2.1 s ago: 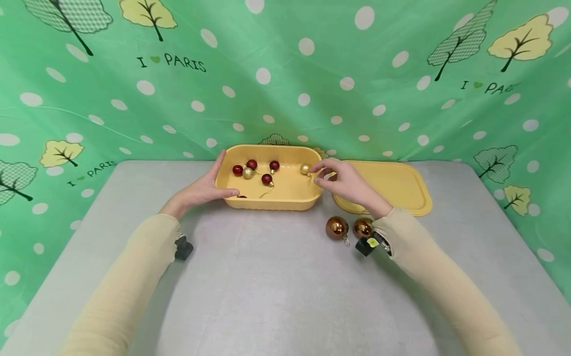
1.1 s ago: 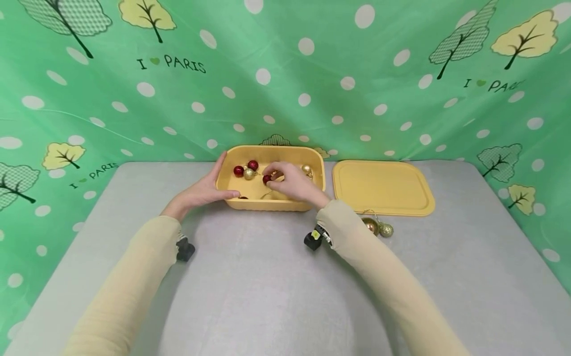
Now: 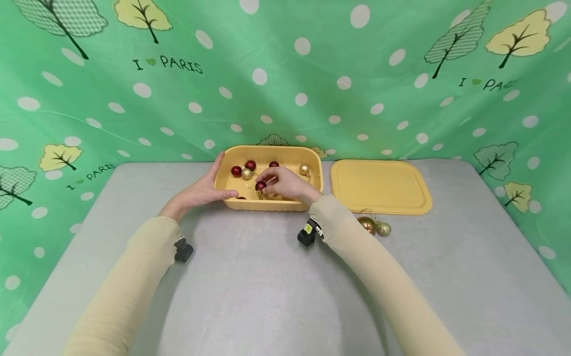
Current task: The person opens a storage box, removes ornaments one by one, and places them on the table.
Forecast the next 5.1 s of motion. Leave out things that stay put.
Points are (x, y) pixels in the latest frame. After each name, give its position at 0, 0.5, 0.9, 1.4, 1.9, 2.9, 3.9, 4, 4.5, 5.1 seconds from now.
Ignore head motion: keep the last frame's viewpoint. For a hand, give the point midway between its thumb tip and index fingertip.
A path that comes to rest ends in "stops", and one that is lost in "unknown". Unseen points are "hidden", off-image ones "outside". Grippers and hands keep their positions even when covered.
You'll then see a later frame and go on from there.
small dark red ball ornament: (260, 186) (258, 180) (275, 184) (312, 190) (351, 202) (398, 224) (392, 224) stops
right hand: (257, 188) (254, 181) (270, 183) (308, 190) (348, 202) (395, 224) (390, 217) (388, 214) (370, 202) (318, 188)

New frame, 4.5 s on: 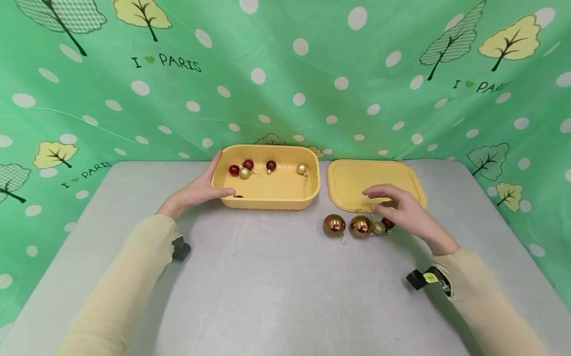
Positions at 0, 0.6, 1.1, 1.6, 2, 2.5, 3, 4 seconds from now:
small shiny red ball ornament: (238, 196) (238, 196) (238, 196) (238, 196) (238, 196) (238, 196) (238, 195) (260, 179)
right hand: (366, 201) (315, 187) (276, 185) (252, 191) (236, 194) (233, 196) (233, 195) (256, 180)

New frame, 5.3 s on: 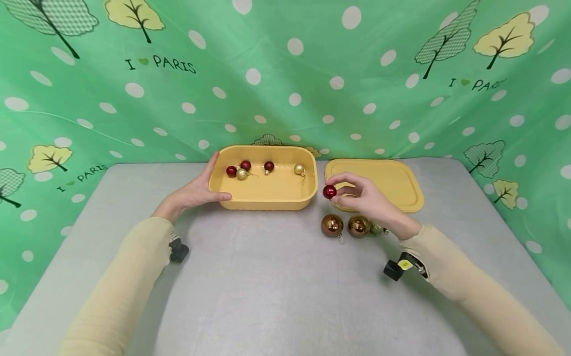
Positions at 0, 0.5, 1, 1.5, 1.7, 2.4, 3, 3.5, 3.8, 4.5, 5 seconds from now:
small shiny red ball ornament: (329, 192) (358, 201) (386, 211) (398, 216) (399, 218) (397, 222) stops
right hand: (328, 193) (358, 203) (387, 212) (401, 218) (402, 219) (399, 224) (396, 223) (402, 220) (400, 209) (338, 190) (302, 175)

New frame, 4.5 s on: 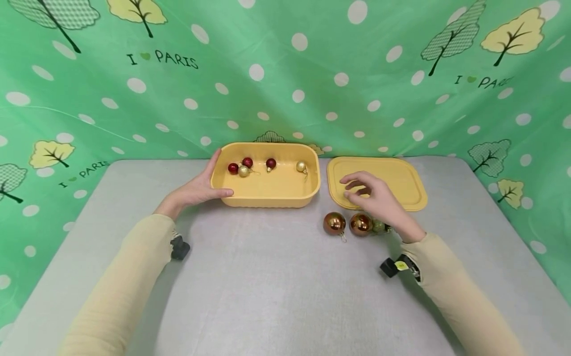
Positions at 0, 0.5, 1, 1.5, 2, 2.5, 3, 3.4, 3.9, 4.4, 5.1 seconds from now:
small pale gold ball ornament: (301, 166) (301, 166) (301, 166) (293, 169) (286, 172) (277, 172) (282, 173) (301, 178) (325, 191) (366, 202) (408, 215)
right hand: (341, 188) (305, 173) (289, 161) (283, 160) (276, 175) (270, 174) (275, 172) (295, 177) (321, 190) (364, 203) (406, 216)

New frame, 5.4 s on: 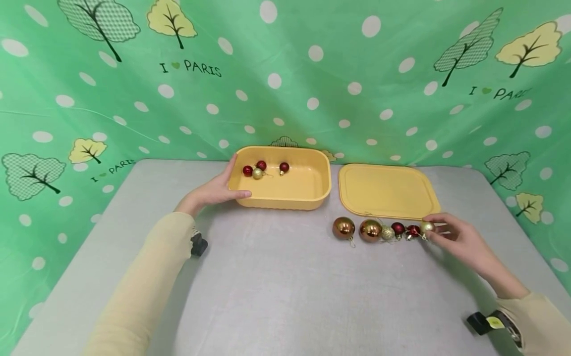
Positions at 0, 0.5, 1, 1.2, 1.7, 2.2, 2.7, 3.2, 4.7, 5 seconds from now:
right hand: (425, 229) (424, 232) (420, 229) (421, 230) (423, 216) (386, 195) (342, 181) (308, 174) (279, 175) (279, 174)

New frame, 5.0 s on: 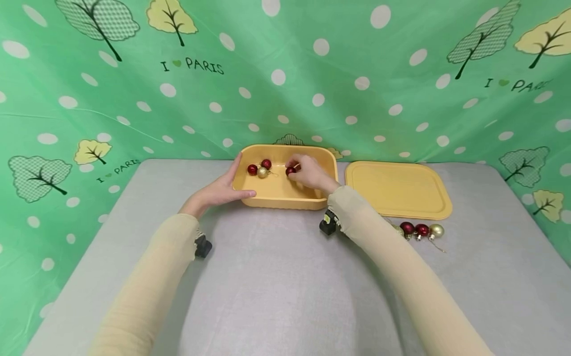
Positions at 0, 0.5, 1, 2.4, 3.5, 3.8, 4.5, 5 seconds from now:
small dark red ball ornament: (292, 170) (291, 172) (302, 180) (393, 216) (369, 244) stops
right hand: (284, 172) (285, 172) (298, 182) (391, 220) (367, 248) (364, 246) (364, 239) (341, 217)

